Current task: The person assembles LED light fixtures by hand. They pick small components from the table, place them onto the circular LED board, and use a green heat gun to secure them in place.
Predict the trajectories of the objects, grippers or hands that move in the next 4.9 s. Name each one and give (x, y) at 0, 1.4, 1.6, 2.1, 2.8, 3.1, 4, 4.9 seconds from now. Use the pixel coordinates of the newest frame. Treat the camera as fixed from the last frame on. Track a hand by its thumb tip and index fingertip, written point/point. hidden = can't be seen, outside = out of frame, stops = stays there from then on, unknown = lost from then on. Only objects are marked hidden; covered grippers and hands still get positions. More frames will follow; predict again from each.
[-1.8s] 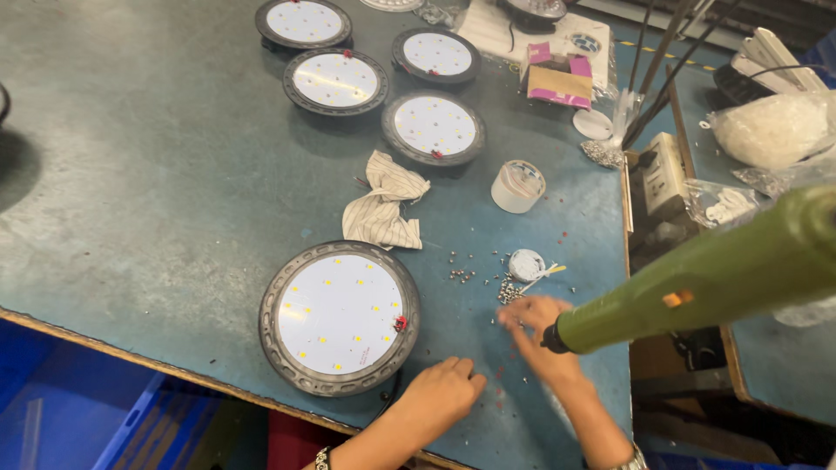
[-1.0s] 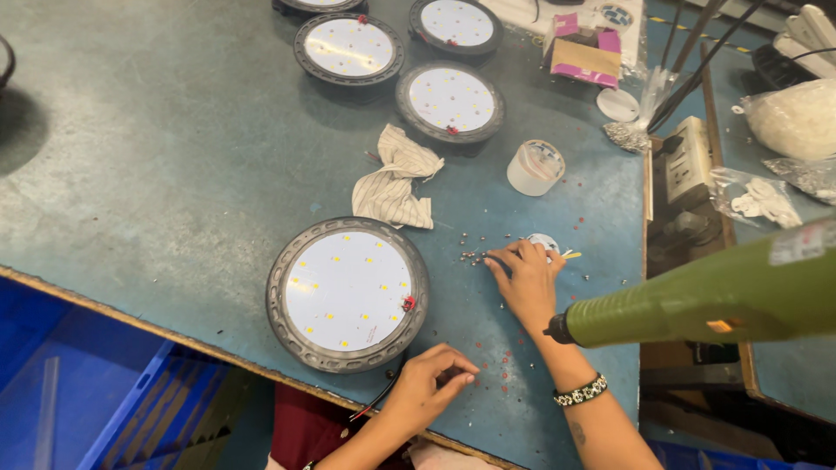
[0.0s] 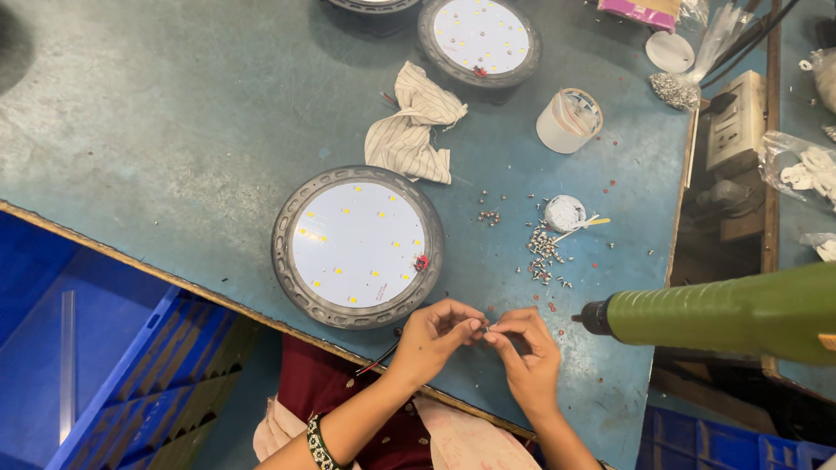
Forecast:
green electric screwdriver: (725, 316) (725, 316) (725, 316) (725, 316) (725, 316) (725, 316) (725, 316) outside
left hand: (474, 321)/(480, 319) (474, 339)/(479, 332) (473, 341)/(477, 334) (476, 339)/(478, 331) (471, 331)/(478, 321) (468, 334)/(478, 319) (472, 334)/(477, 324) (558, 336)/(552, 285)
right hand: (490, 337)/(495, 331) (488, 203)/(497, 198) (512, 215)/(515, 209) (520, 276)/(521, 271) (487, 336)/(490, 327) (486, 331)/(491, 323) (541, 222)/(542, 213) (586, 349)/(587, 342)

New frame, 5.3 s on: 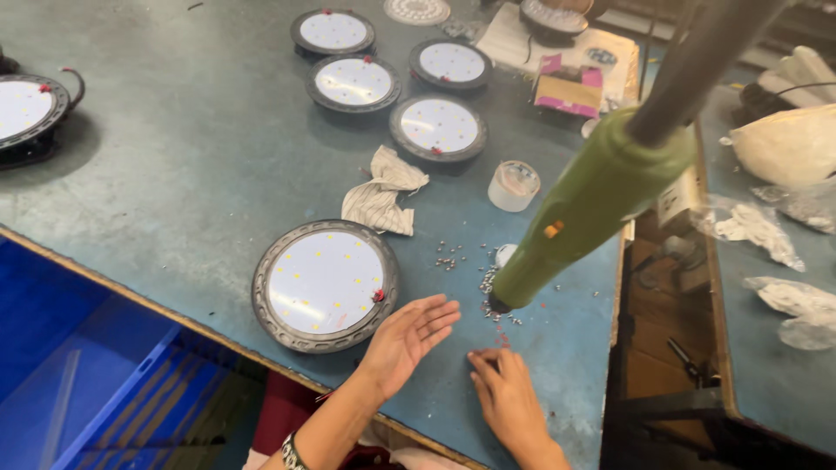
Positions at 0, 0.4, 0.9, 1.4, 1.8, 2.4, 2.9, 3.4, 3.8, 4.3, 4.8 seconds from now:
round LED light fixture with dark rim: (325, 285) (325, 285) (325, 285) (325, 285) (325, 285) (325, 285) (325, 285) (340, 287) (401, 346) (410, 333) (410, 333)
green electric screwdriver: (585, 209) (585, 209) (585, 209) (585, 209) (585, 209) (585, 209) (585, 209) (585, 209) (585, 209) (551, 224) (620, 290)
left hand: (417, 305)/(442, 300) (393, 360)/(411, 325) (395, 366)/(406, 359) (415, 288)/(446, 286) (416, 298)/(425, 290) (398, 275)/(406, 255) (254, 229)/(259, 220) (283, 242)/(307, 240) (345, 292)/(356, 282) (437, 265)/(448, 264) (453, 258)/(457, 256)
right hand: (475, 378)/(473, 357) (486, 357)/(487, 337) (497, 365)/(498, 351) (490, 366)/(489, 356) (508, 357)/(507, 349) (526, 355)/(526, 346) (471, 358)/(467, 343) (420, 302)/(412, 289) (492, 376)/(484, 359) (534, 300)/(579, 201) (650, 351)/(652, 291)

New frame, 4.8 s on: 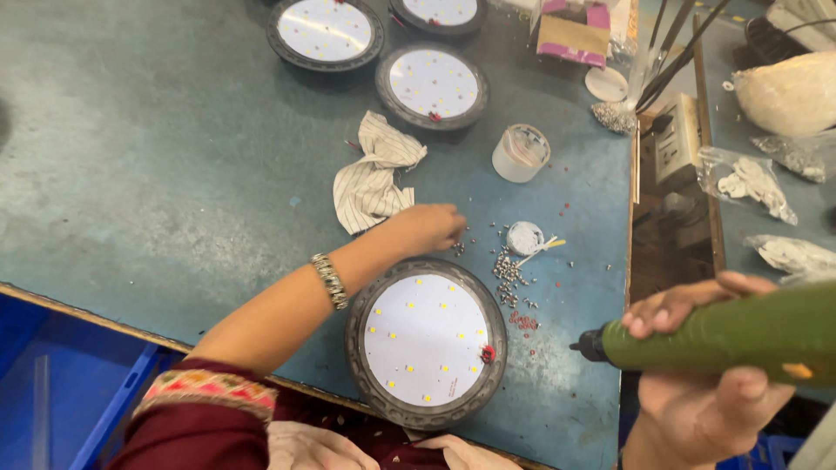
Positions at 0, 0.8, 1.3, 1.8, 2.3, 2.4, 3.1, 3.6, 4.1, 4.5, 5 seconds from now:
green electric screwdriver: (731, 336) (734, 357) (725, 364) (649, 358) (652, 358) (651, 353) (622, 327) stops
left hand: (452, 244)/(457, 240) (459, 337)/(462, 331) (461, 342)/(459, 338) stops
right hand: (746, 388)/(718, 300) (673, 388)/(666, 327) (681, 410)/(654, 329) (675, 422)/(577, 342) (710, 425)/(579, 345) (702, 418)/(575, 343) (691, 383)/(557, 325) (700, 385)/(562, 325) (700, 381)/(563, 322) (697, 375)/(561, 328) (700, 385)/(560, 329)

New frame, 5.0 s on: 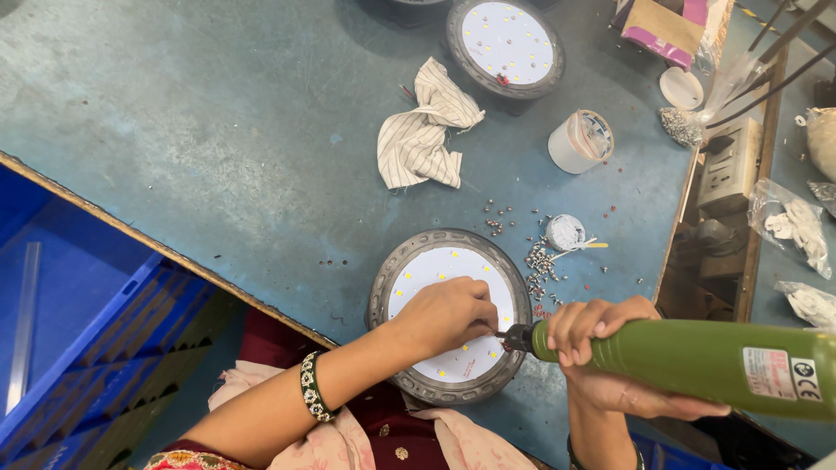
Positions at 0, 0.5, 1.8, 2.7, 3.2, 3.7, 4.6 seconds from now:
green electric screwdriver: (686, 358) (682, 354) (713, 403) (679, 361) (675, 353) (665, 335) (753, 408)
left hand: (487, 334)/(489, 330) (487, 334)/(488, 329) (487, 336)/(488, 328) (480, 335)/(485, 329) (482, 333)/(487, 328) (482, 332)/(488, 325) (491, 216)/(491, 215)
right hand: (738, 433)/(602, 344) (734, 429)/(600, 342) outside/(640, 377) (723, 431)/(600, 345) (718, 420)/(597, 340) (714, 396)/(592, 325) outside/(693, 377)

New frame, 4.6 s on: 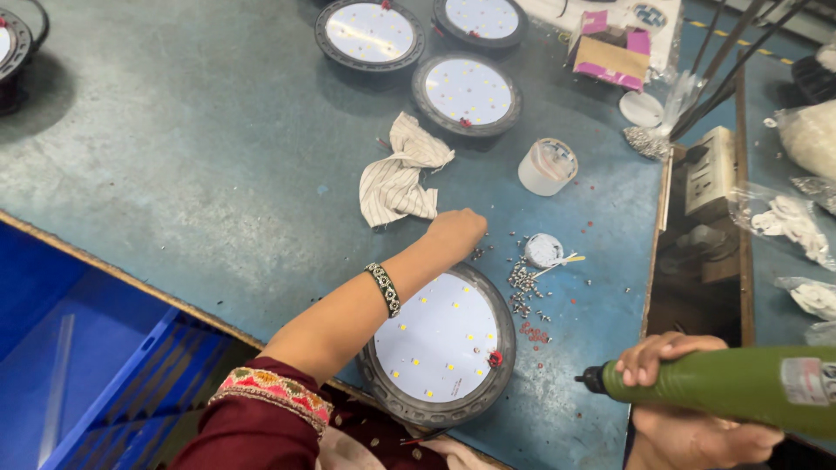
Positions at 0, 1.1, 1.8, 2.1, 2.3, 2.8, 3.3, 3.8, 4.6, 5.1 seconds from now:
green electric screwdriver: (725, 385) (649, 339) (535, 272) (529, 270) (517, 262) (578, 258) (694, 353) (707, 345) (650, 310) (582, 264)
left hand: (470, 236)/(471, 235) (399, 313)/(396, 305) (393, 313)/(394, 306) (393, 314)/(394, 304) (393, 317)/(396, 302) (393, 314)/(395, 302) (461, 254)/(463, 242) (461, 234)/(459, 230) (429, 296)/(426, 288) (425, 294)/(423, 287)
right hand: (788, 446)/(669, 365) (697, 399)/(581, 330) (581, 316)/(478, 281) (574, 315)/(471, 279) (560, 306)/(461, 273) (611, 307)/(515, 268) (732, 406)/(643, 341) (740, 395)/(650, 333) (685, 358)/(575, 306) (621, 307)/(525, 265)

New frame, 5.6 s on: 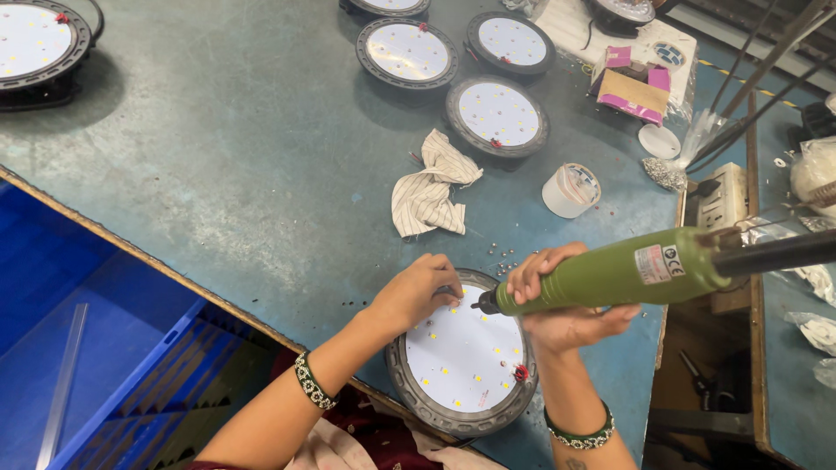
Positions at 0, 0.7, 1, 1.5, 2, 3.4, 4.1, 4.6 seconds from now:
green electric screwdriver: (607, 277) (591, 270) (583, 265) (557, 260) (579, 256) (764, 399) (721, 367) (654, 312)
left hand: (454, 305)/(457, 296) (455, 302)/(456, 295) (454, 299)/(457, 293) (455, 300)/(458, 293) (456, 300)/(460, 293) (497, 256)/(498, 250) (492, 325)/(492, 319) (488, 323)/(491, 317)
right hand: (647, 317)/(548, 277) (629, 314)/(537, 271) (621, 309)/(532, 269) (596, 299)/(511, 262) (616, 293)/(527, 263) (799, 466)/(686, 378) (752, 426)/(643, 347) (694, 364)/(587, 306)

